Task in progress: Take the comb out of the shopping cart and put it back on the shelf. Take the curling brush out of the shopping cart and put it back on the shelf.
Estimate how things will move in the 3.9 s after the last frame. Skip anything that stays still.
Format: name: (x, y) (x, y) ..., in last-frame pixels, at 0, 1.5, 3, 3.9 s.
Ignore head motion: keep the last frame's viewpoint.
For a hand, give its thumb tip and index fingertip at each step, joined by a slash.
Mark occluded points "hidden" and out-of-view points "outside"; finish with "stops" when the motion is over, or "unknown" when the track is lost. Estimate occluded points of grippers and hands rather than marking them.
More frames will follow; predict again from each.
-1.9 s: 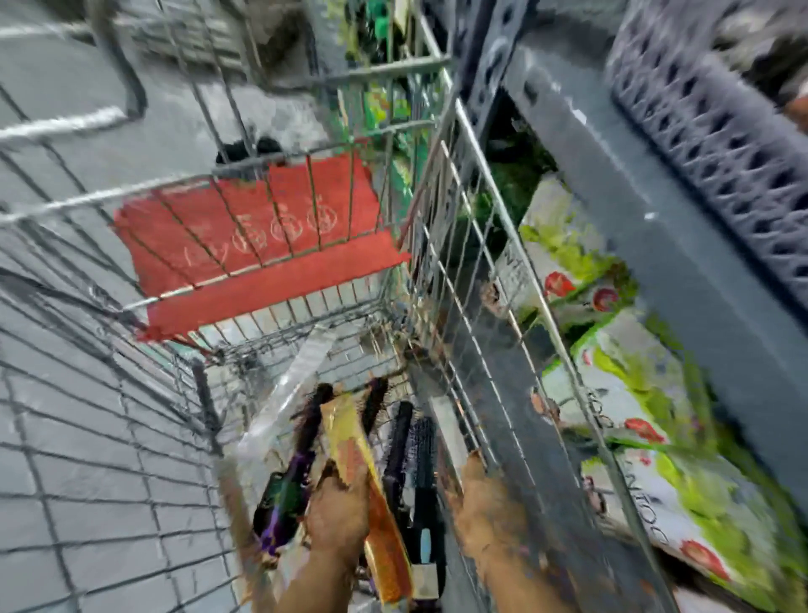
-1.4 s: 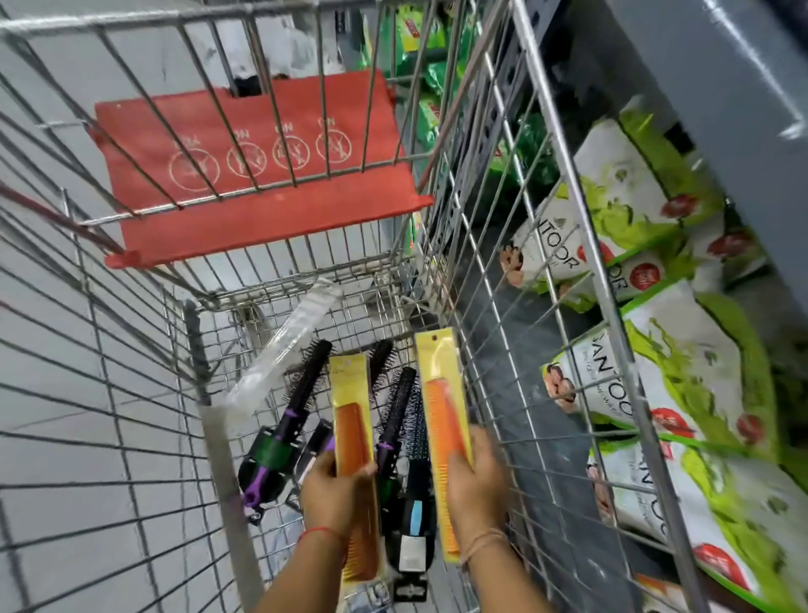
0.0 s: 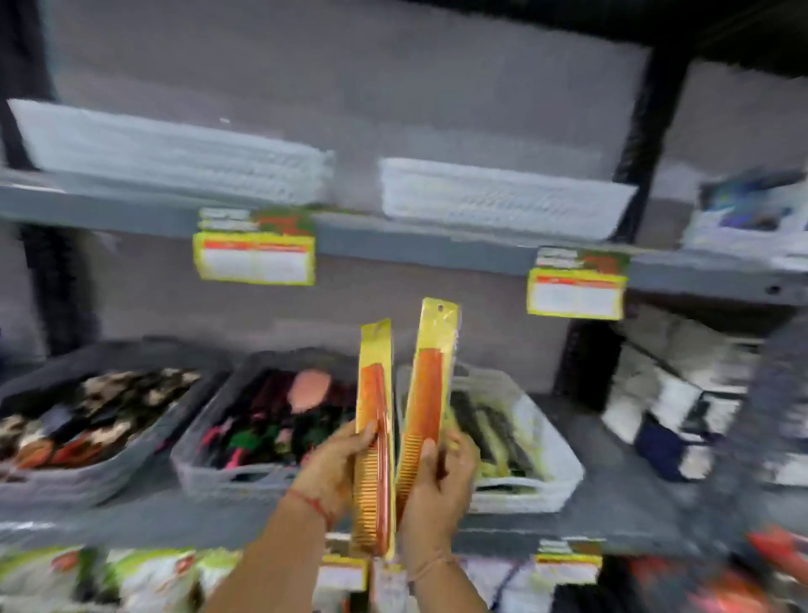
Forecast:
orange comb in yellow sleeve: (374, 436) (433, 435) stops
left hand: (376, 430)/(386, 431) outside outside outside
right hand: (425, 437)/(436, 428) (91, 510)/(124, 461) outside outside

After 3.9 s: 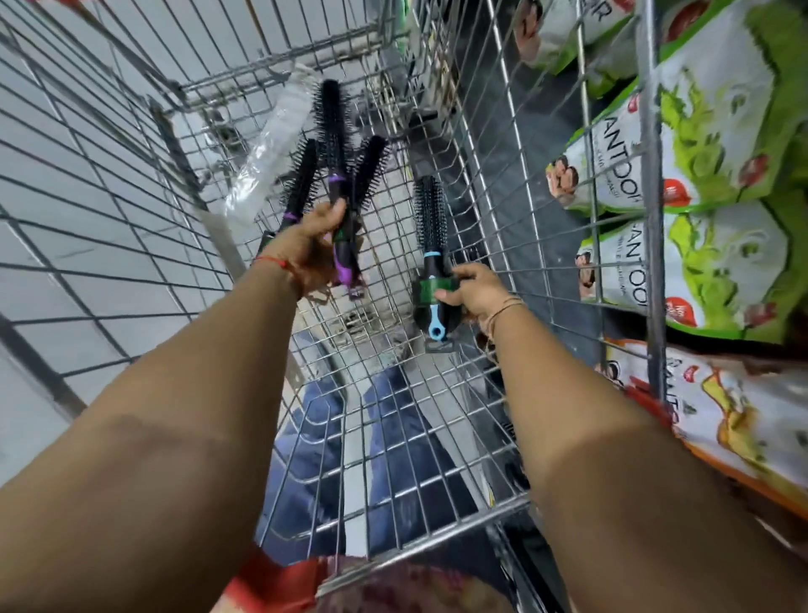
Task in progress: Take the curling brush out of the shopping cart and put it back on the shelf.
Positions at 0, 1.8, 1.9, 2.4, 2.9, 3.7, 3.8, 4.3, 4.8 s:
black and blue curling brush: (433, 263) hidden outside hidden hidden hidden hidden hidden hidden
black and purple curling brush: (292, 212) (292, 212) (292, 212) (292, 212) (292, 212) (294, 219) (301, 225) (311, 224) (329, 116)
black and purple curling brush: (361, 183) (361, 183) (361, 183) (361, 183) (361, 183) (355, 204) (387, 183) (396, 205) (454, 180)

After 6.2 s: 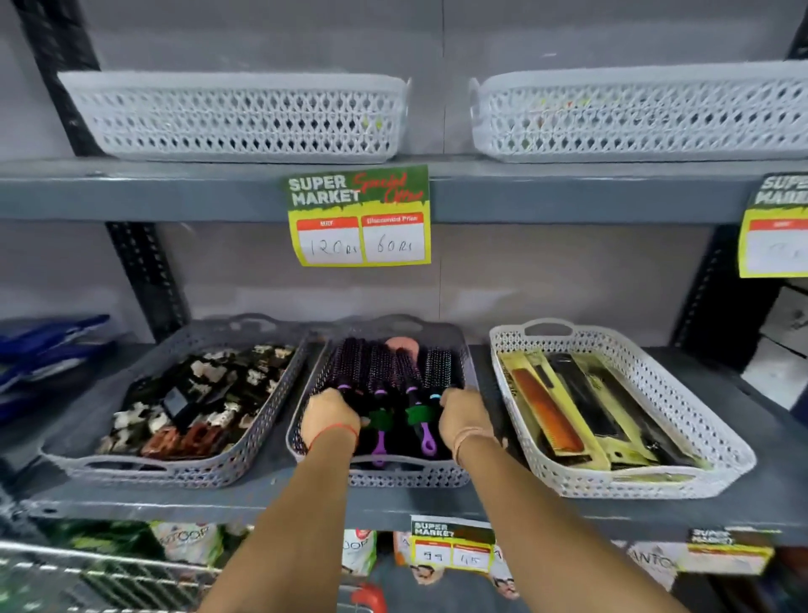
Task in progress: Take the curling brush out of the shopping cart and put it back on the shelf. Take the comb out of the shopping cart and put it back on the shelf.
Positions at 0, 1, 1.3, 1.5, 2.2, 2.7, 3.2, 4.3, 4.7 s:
orange comb in white-backed yellow sleeve: outside outside outside outside outside outside outside (613, 427) (692, 394)
orange comb in white-backed yellow sleeve: outside outside outside outside outside outside outside (476, 396) (576, 391)
left hand: (365, 419)/(338, 415) outside outside outside outside outside outside (468, 385)/(466, 362) (561, 371)/(539, 365)
right hand: (457, 409)/(444, 398) outside outside outside outside outside outside (618, 426)/(610, 421) (697, 378)/(682, 384)

